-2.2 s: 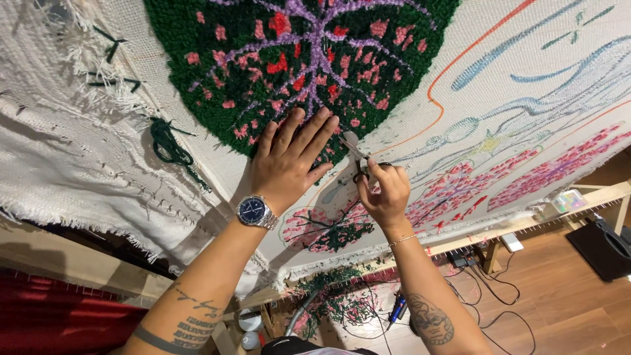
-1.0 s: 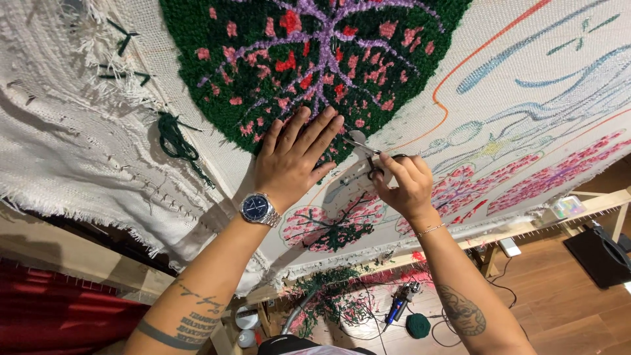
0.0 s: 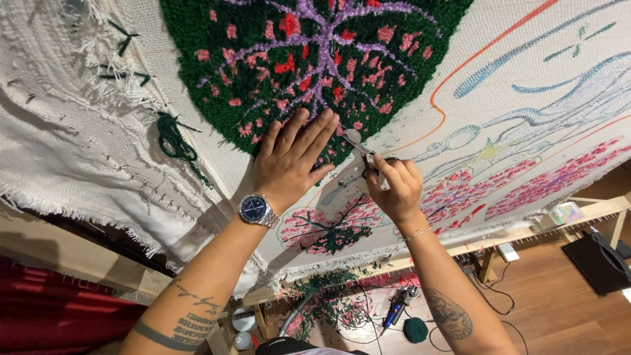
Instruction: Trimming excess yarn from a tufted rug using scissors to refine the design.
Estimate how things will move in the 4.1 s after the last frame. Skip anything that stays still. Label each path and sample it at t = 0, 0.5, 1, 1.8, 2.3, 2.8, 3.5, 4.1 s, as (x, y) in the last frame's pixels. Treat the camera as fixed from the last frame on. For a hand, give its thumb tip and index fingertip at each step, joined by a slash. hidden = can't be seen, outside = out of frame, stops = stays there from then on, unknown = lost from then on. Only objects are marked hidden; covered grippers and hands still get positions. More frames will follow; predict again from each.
metal duckbill scissors with black handles: (365, 154) (364, 148) (366, 148) (373, 146) (380, 202) (364, 184) (360, 160) (359, 156)
left hand: (333, 163)/(336, 121) (334, 163)/(336, 120) (334, 163)/(336, 121) (337, 169)/(337, 124) (359, 209)/(346, 192) (367, 193)/(367, 183) (380, 199)/(353, 156) (380, 200)/(358, 156)
right hand: (376, 169)/(375, 153) (373, 167)/(375, 151) (379, 166)/(377, 152) (386, 163)/(387, 150) (384, 225)/(386, 200) (380, 211)/(379, 194) (378, 176)/(369, 157) (383, 174)/(368, 156)

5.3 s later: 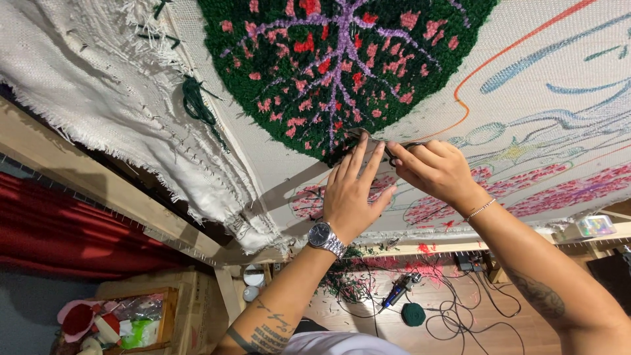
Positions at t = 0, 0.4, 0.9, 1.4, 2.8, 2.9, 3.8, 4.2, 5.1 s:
metal duckbill scissors with black handles: (383, 144) (383, 145) (381, 143) (384, 142) (381, 142) (381, 145) (374, 142) (375, 145) (368, 145)
left hand: (394, 187)/(380, 142) (393, 189)/(380, 143) (393, 186)/(380, 142) (326, 136)/(351, 99) stops
right hand: (396, 164)/(388, 142) (397, 162)/(391, 145) (396, 164)/(388, 143) (398, 164)/(394, 142) (398, 164)/(388, 145) (397, 166)/(391, 146) (389, 162)/(384, 144) (385, 169)/(385, 145) (376, 167)/(378, 144)

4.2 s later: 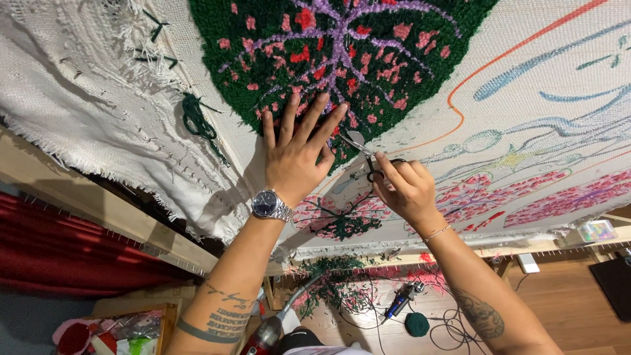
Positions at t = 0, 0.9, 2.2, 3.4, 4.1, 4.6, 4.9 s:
metal duckbill scissors with black handles: (367, 152) (361, 151) (354, 155) (351, 156) (347, 156) (347, 152) (361, 183)
right hand: (378, 175)/(377, 152) (369, 173)/(370, 151) (354, 175)/(362, 155) (356, 174)/(358, 154) (349, 174)/(354, 154) (350, 171)/(352, 150) (361, 197)/(373, 176)

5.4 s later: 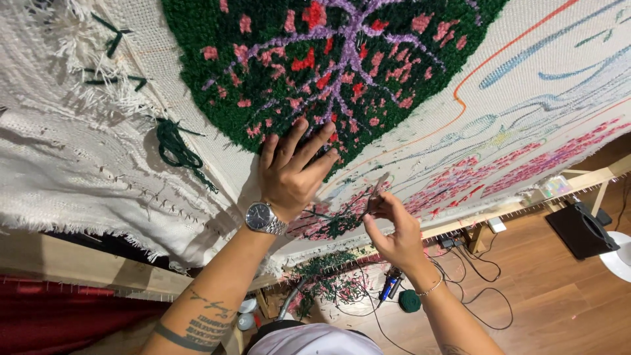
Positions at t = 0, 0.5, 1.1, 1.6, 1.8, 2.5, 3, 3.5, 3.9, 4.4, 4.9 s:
metal duckbill scissors with black handles: (376, 195) (364, 210) (362, 180) (345, 178) (340, 179) (343, 170) (352, 168) (356, 164) stops
left hand: (333, 158)/(331, 153) (331, 169)/(324, 152) (332, 174)/(326, 148) (331, 173)/(327, 145) (330, 170)/(328, 145) (330, 170)/(328, 143) (331, 169)/(330, 143) (329, 170)/(328, 144) (329, 171)/(326, 146) (328, 173)/(323, 148) (327, 176)/(322, 150)
right hand: (366, 217)/(379, 193) (365, 229)/(371, 206) (374, 199)/(376, 180) (349, 197)/(355, 179) (341, 199)/(349, 182) (346, 188)/(353, 173) (362, 185)/(364, 171) (376, 177)/(367, 166) stops

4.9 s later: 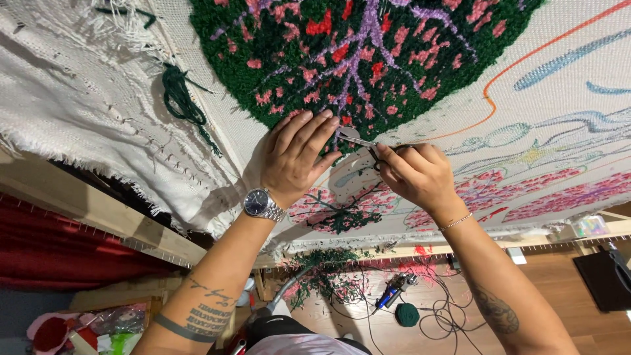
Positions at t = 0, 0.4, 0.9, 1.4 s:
metal duckbill scissors with black handles: (369, 145) (371, 147) (386, 163) (376, 161)
left hand: (336, 152)/(333, 121) (337, 156)/(333, 123) (337, 159)/(338, 136) (336, 168)/(328, 151)
right hand: (382, 161)/(377, 145) (390, 165)/(379, 146) (404, 180)/(394, 162) (393, 181)/(386, 158)

